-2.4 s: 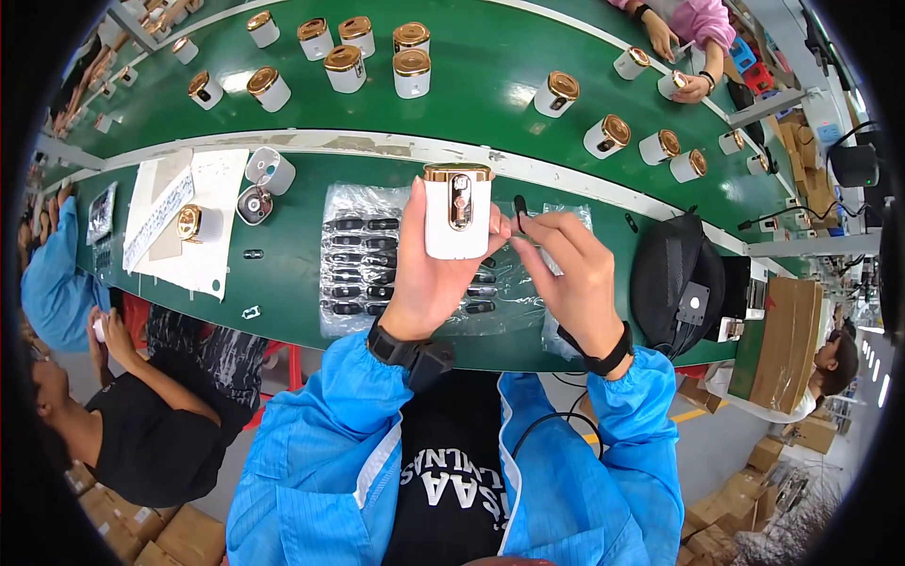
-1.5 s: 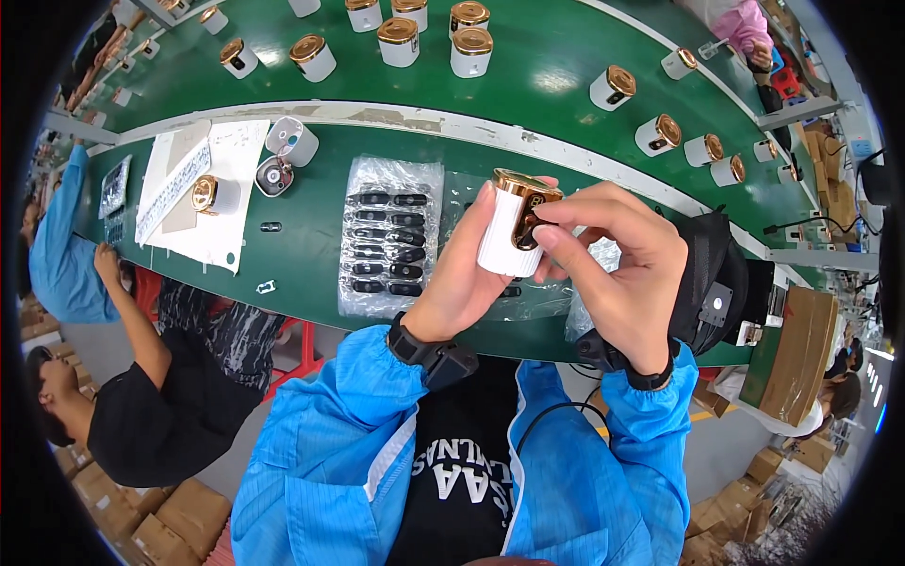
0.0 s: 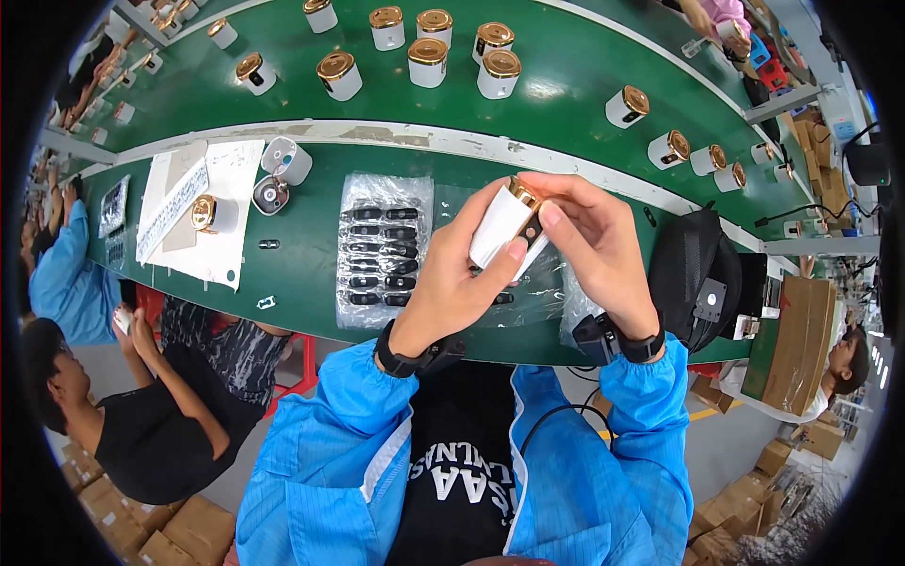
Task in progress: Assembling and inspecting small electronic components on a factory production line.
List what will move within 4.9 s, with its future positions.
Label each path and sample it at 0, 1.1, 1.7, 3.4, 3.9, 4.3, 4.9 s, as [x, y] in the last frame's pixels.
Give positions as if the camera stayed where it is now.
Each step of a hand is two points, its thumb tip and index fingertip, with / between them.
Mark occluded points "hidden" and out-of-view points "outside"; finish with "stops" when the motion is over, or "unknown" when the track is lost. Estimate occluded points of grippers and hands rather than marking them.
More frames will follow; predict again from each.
white device with gold cap: [509, 229] [593, 95] [694, 135] stops
white device with gold cap: [498, 74] [498, 74] [512, 193] [512, 172] [534, 187] [549, 189] [553, 192]
small black oval panel: hidden hidden hidden hidden [589, 201] [546, 234] [543, 244]
left hand: [519, 243]/[510, 184] [512, 207]/[507, 167] [468, 155]/[511, 167] [453, 157]/[515, 163] [474, 177]/[542, 190] [488, 177]/[547, 184] [503, 190]/[549, 199]
right hand: [536, 216]/[524, 176] [591, 98]/[591, 75] [552, 201]/[517, 151] [553, 219]/[554, 208] [584, 224]/[584, 187] [560, 229]/[562, 208] [555, 213]/[560, 167]

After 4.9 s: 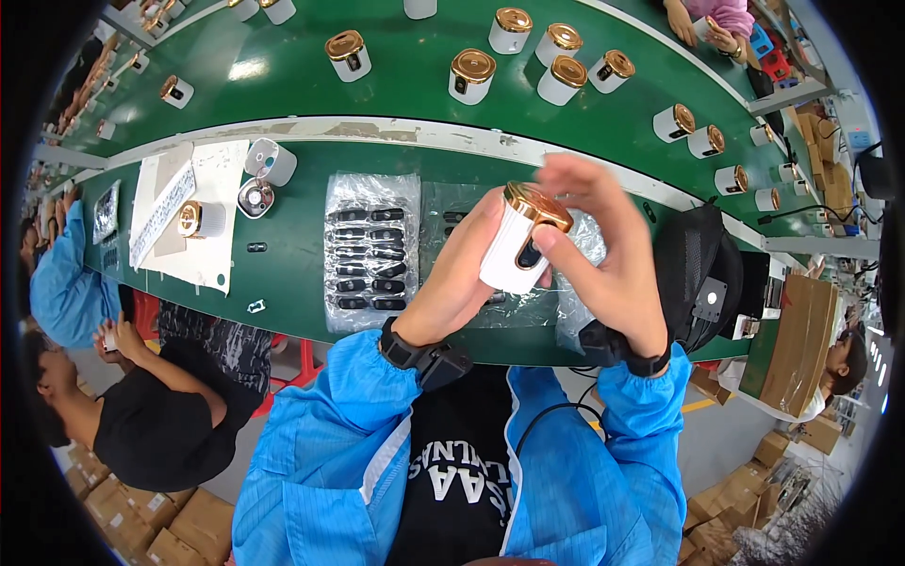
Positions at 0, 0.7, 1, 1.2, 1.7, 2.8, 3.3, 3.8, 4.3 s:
white device with gold cap: [523, 238] [675, 113] [688, 107] [733, 119] stops
white device with gold cap: [561, 81] [561, 81] [561, 81] [584, 94] [503, 145] [374, 143] stops
white device with gold cap: [611, 71] [611, 71] [611, 71] [611, 71] [611, 71] [660, 90] [504, 151] [487, 139] [477, 142]
white device with gold cap: [557, 44] [557, 44] [557, 44] [557, 44] [557, 44] [557, 44] [557, 44] [657, 86] [544, 133]
left hand: [490, 192]/[541, 199] [549, 226]/[533, 167] [513, 234]/[511, 189] [508, 229]/[514, 191] [493, 186]/[480, 125] [515, 210]/[515, 172] [499, 181]/[482, 117] [488, 166]/[476, 120] [479, 164]/[473, 117]
right hand: [546, 218]/[552, 168] [618, 143]/[616, 101] [630, 119]/[633, 81] [589, 101]/[598, 69] [498, 118]/[526, 112] [628, 100]/[639, 76] [542, 101]/[560, 83] [644, 100]/[648, 79] [532, 168]/[508, 122]

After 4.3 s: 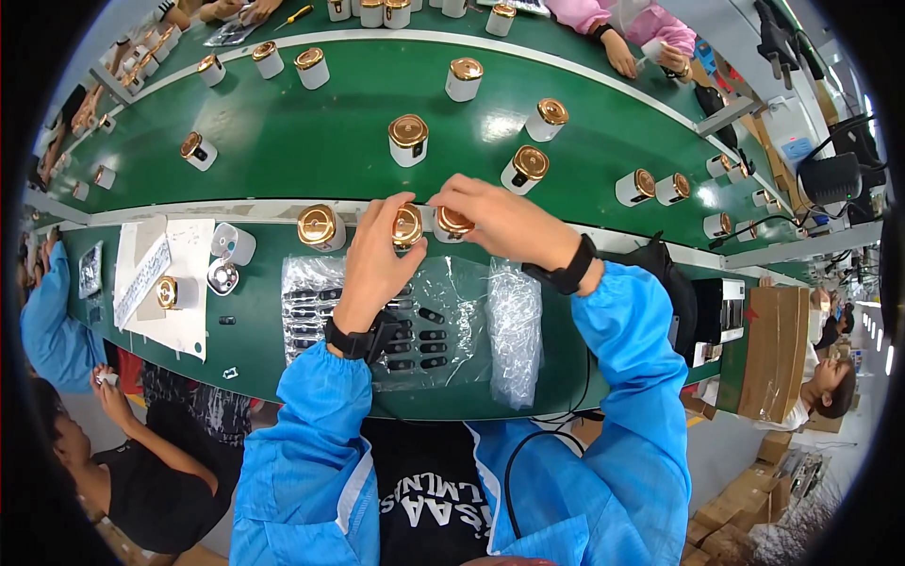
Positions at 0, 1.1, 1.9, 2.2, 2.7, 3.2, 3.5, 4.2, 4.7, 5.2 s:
white device with gold cap: [547, 119] [493, 230] [496, 227] [496, 227] [496, 227] [496, 227] [492, 227] [392, 305] [403, 300] [404, 297]
white device with gold cap: [464, 78] [464, 78] [475, 102] [488, 274] [529, 339] [538, 178] [530, 211] stops
left hand: [419, 241]/[410, 196] [467, 240]/[463, 201] [476, 191]/[459, 147] [485, 207]/[517, 193] [502, 287]/[499, 235] [460, 356]/[467, 335] [420, 335]/[426, 315] [360, 260]/[415, 262] [375, 256]/[420, 258] [377, 252]/[419, 252]
right hand: [466, 241]/[440, 200] [519, 233]/[482, 218] [517, 130]/[506, 88] [549, 261]/[519, 181] [550, 273]/[545, 207] [540, 166]/[533, 129] [503, 231]/[505, 195] [443, 313]/[448, 301] [446, 322]/[448, 307] [446, 312]/[447, 296]

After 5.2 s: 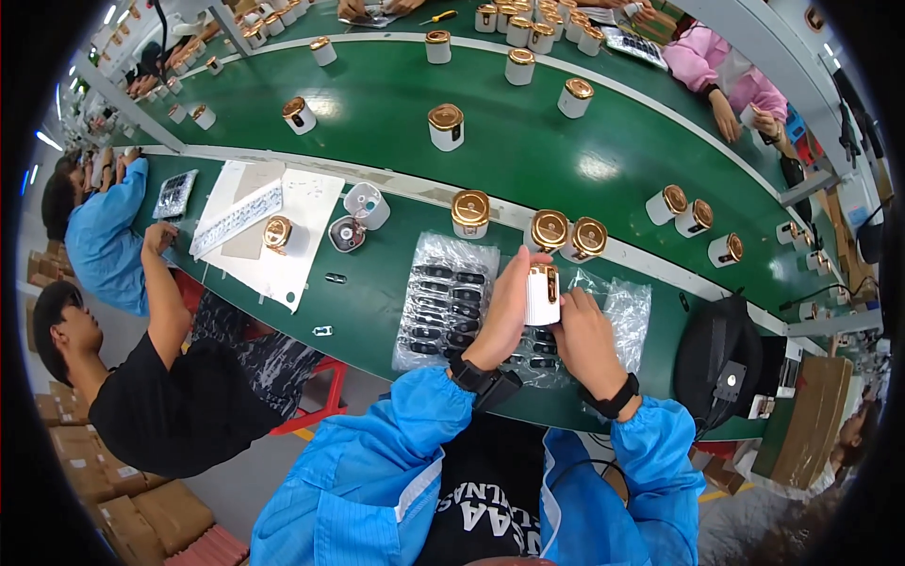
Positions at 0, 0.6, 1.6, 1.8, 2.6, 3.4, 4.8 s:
white device with gold cap: [584, 239] [584, 239] [584, 239] [584, 239] [584, 239] [584, 239] [598, 272]
white device with gold cap: [542, 294] [532, 324] [552, 344] [553, 346] [558, 356] [580, 325] [663, 215]
small black oval panel: hidden [587, 321] [566, 355] [563, 347] [565, 359] [586, 341] [660, 224]
left hand: [518, 250]/[551, 260] [490, 262]/[560, 276] [523, 278]/[580, 303] [529, 280]/[584, 305] [540, 286]/[587, 290] [577, 353]/[580, 296] [527, 313]/[536, 291]
right hand: [557, 324]/[563, 309] [589, 335]/[593, 325] [575, 362]/[578, 343] [571, 361]/[574, 342] [570, 346]/[575, 304] [595, 337]/[589, 289] [598, 301]/[593, 245]

